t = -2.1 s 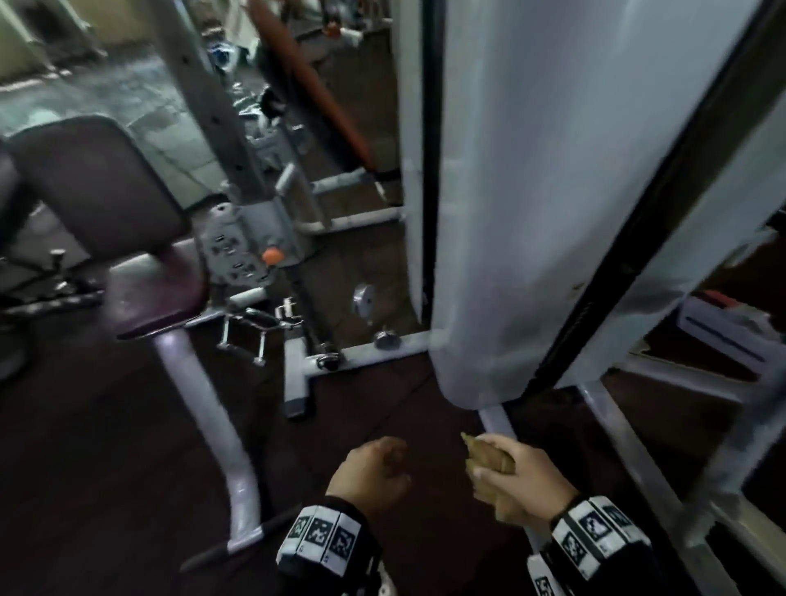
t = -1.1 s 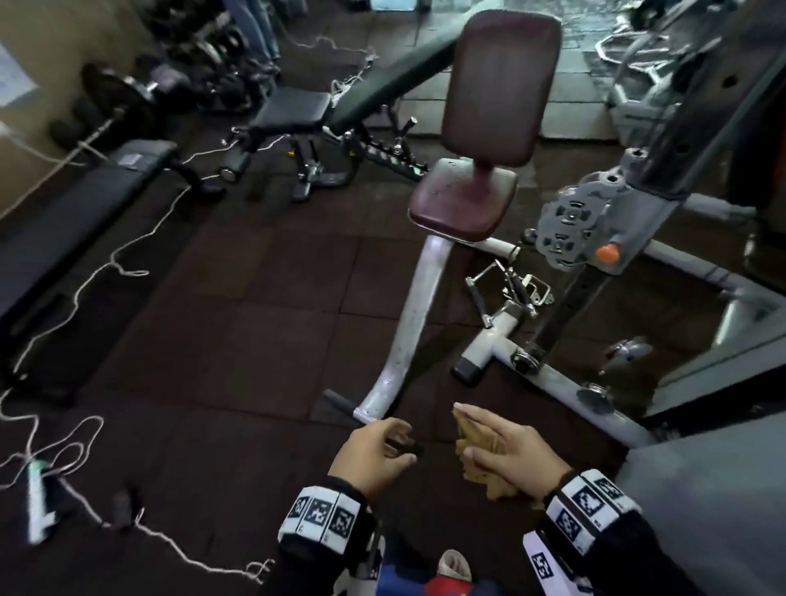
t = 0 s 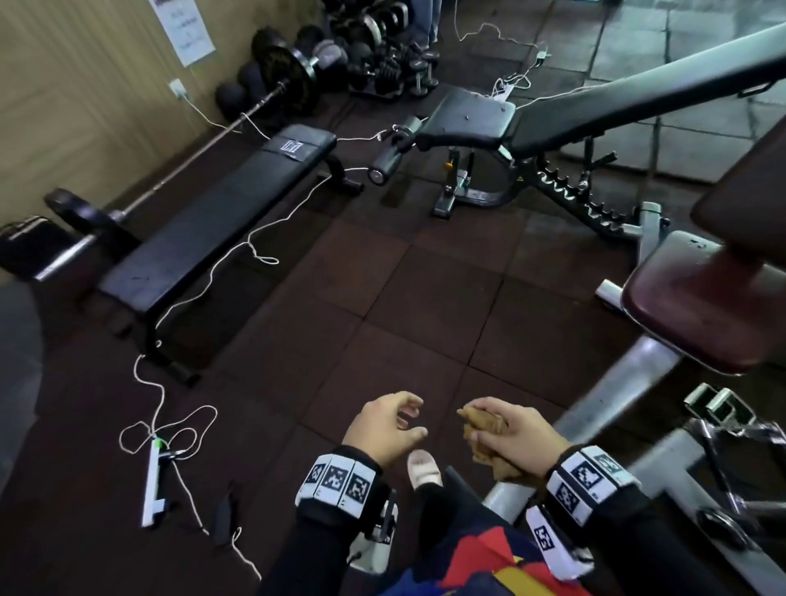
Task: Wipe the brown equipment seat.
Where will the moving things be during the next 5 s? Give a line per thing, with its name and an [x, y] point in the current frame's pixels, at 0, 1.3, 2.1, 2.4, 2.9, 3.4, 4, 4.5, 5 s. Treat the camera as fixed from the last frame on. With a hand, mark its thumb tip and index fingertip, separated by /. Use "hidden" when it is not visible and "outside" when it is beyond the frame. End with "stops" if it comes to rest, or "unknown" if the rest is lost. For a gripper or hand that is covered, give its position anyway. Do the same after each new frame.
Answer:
mustard-brown cleaning cloth: [488, 440] [572, 206] [717, 257] [759, 290] [751, 335] [757, 336] [739, 339] [713, 314] [765, 330]
left hand: [425, 431]/[424, 405] [539, 192]/[550, 188] [684, 231]/[698, 234] [720, 259]/[731, 263] [691, 284]/[718, 279] stops
right hand: [476, 438]/[467, 418] [563, 211]/[566, 197] [705, 252]/[721, 242] [747, 285]/[769, 280] [733, 333]/[770, 338] [748, 331]/[772, 343] [718, 330]/[734, 340] [690, 305]/[704, 307] [745, 321]/[763, 328]

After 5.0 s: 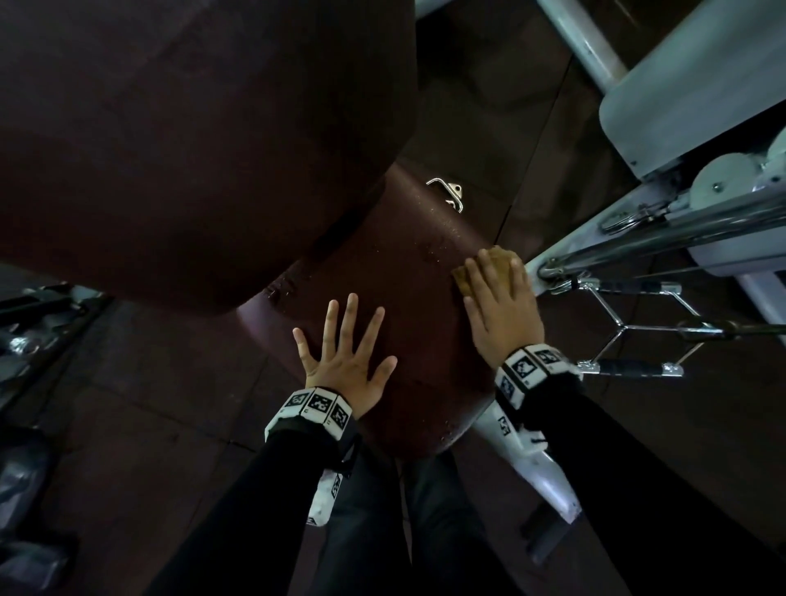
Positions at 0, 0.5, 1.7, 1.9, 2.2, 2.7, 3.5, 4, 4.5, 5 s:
mustard-brown cleaning cloth: [486, 273] [474, 318] [403, 194] [358, 234] [427, 242] [377, 250] [394, 366] [454, 379] [409, 422] [404, 393]
left hand: [395, 357]/[378, 307] [379, 349]/[331, 283] [384, 352]/[334, 283] [384, 352]/[334, 283] [384, 350]/[335, 283] [384, 352]/[334, 283] [366, 331]/[338, 284] stops
right hand: [471, 297]/[473, 263] [475, 356]/[487, 312] [411, 219]/[416, 181] [372, 252]/[365, 211] [439, 275]/[437, 232] [396, 280]/[387, 238] [393, 401]/[377, 367] [468, 403]/[449, 377] [421, 446]/[391, 431] [412, 421]/[387, 398]

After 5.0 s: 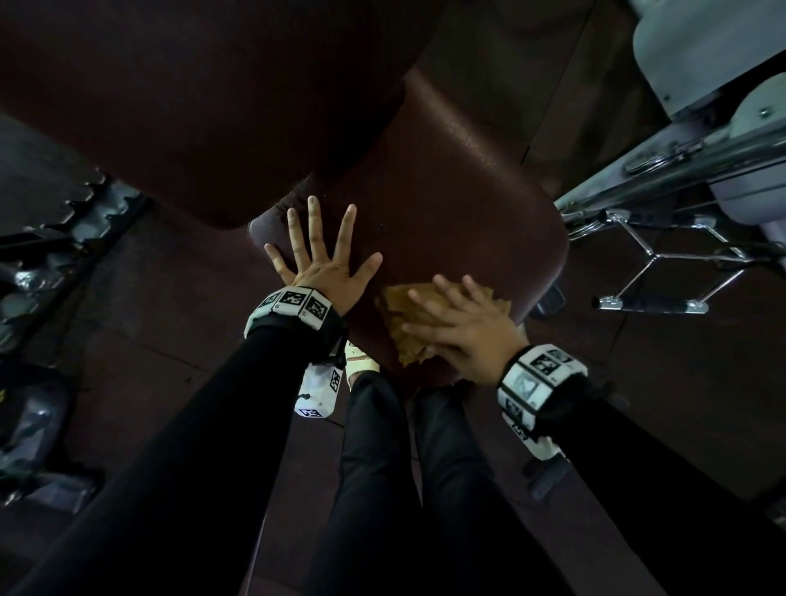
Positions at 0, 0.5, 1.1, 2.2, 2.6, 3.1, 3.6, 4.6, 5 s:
mustard-brown cleaning cloth: [424, 318] [437, 291] [409, 270] [329, 234] [376, 273] [337, 260] [458, 269] [461, 145] [450, 118]
left hand: [383, 253]/[355, 203] [365, 255]/[348, 209] [440, 268]/[399, 224] [338, 218]/[301, 187] [409, 272]/[384, 230] [351, 252]/[310, 227] [467, 259]/[457, 222] [398, 247]/[373, 205] [398, 247]/[371, 206]
right hand: [432, 346]/[407, 323] [430, 322]/[434, 279] [476, 285]/[498, 243] [474, 285]/[496, 243] [474, 286]/[496, 243] [473, 287]/[496, 243] [498, 281]/[498, 239] [454, 147]/[471, 102] [435, 116]/[453, 100]

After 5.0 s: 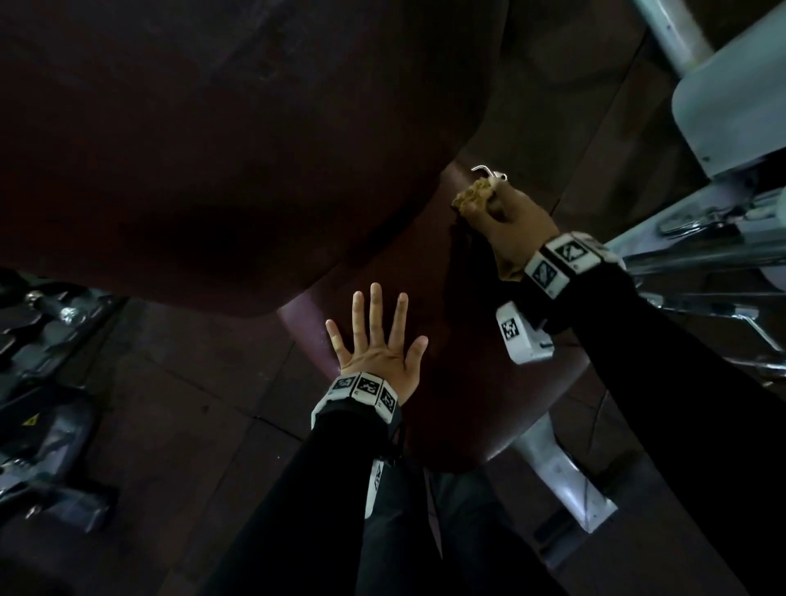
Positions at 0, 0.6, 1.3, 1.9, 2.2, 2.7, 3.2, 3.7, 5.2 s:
mustard-brown cleaning cloth: [481, 206] [504, 205] [577, 278] [593, 315] [584, 358] [521, 424] [491, 453] [474, 408] [389, 428]
left hand: [422, 332]/[398, 291] [420, 334]/[396, 292] [422, 333]/[400, 292] [424, 335]/[399, 292] [426, 335]/[401, 292] [431, 338]/[405, 293] [431, 338]/[405, 294] [425, 337]/[400, 292] [397, 422]/[353, 414]
right hand: [467, 207]/[486, 187] [503, 223]/[490, 190] [563, 279]/[553, 254] [580, 304]/[583, 279] [582, 342]/[599, 312] [514, 413]/[561, 394] [482, 446]/[533, 428] [470, 418]/[504, 376] [505, 409]/[521, 354]

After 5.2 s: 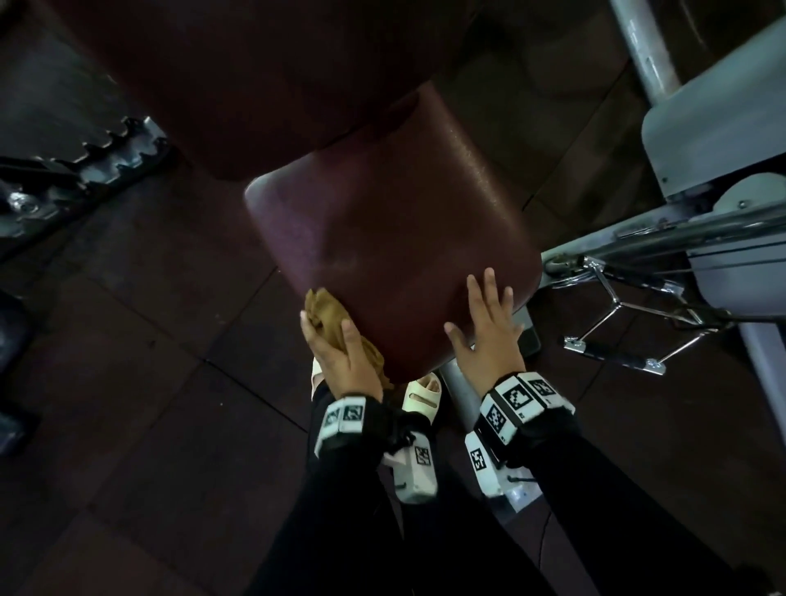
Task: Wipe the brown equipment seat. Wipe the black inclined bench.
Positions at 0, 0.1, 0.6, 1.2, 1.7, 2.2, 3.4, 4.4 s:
mustard-brown cleaning cloth: [335, 327] [312, 287] [321, 303] [265, 212] [325, 315] [349, 294] [442, 319] outside
left hand: [344, 319]/[302, 311] [319, 284]/[279, 273] [338, 298]/[288, 289] [272, 199]/[234, 191] [343, 320]/[297, 298] [366, 300]/[359, 273] [487, 348]/[466, 250] [19, 541]/outside
right hand: [448, 322]/[470, 273] [429, 313]/[454, 263] [420, 311]/[446, 260] [420, 311]/[447, 260] [423, 313]/[447, 261] [450, 316]/[454, 269] [623, 336]/[606, 259] [259, 431]/[222, 375]

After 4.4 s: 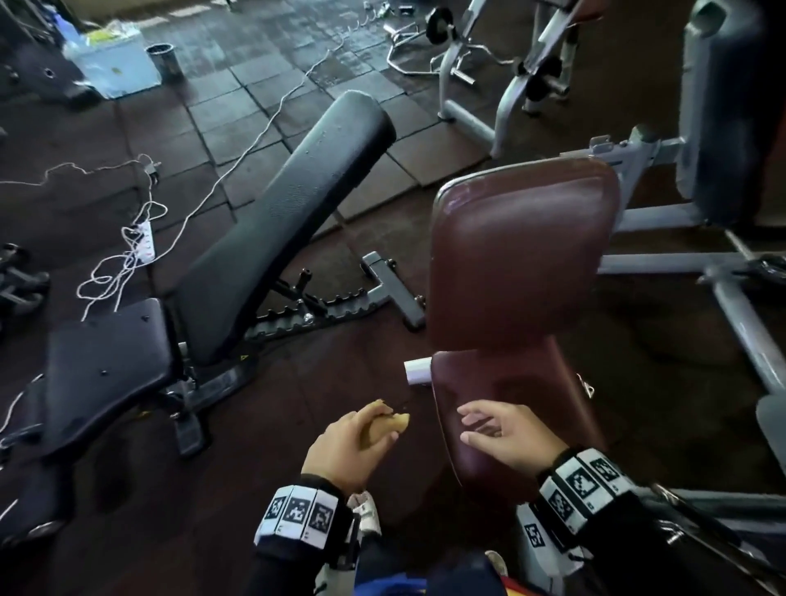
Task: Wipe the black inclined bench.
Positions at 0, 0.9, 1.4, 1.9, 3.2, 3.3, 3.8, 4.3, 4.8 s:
mustard-brown cleaning cloth: [384, 426] [231, 366] [262, 263] [310, 191] [347, 135] [332, 158] [369, 111] [355, 151] [347, 150]
left hand: [397, 435]/[394, 410] [237, 370]/[238, 354] [267, 267]/[267, 254] [318, 208]/[308, 180] [306, 175]/[315, 136] stops
right hand: [462, 440]/[456, 417] [292, 364]/[293, 349] [309, 258]/[307, 254] [315, 188]/[310, 192] [335, 148]/[346, 130] [321, 171]/[326, 154] [361, 127]/[368, 109] [356, 169]/[353, 147] [337, 168]/[347, 144]

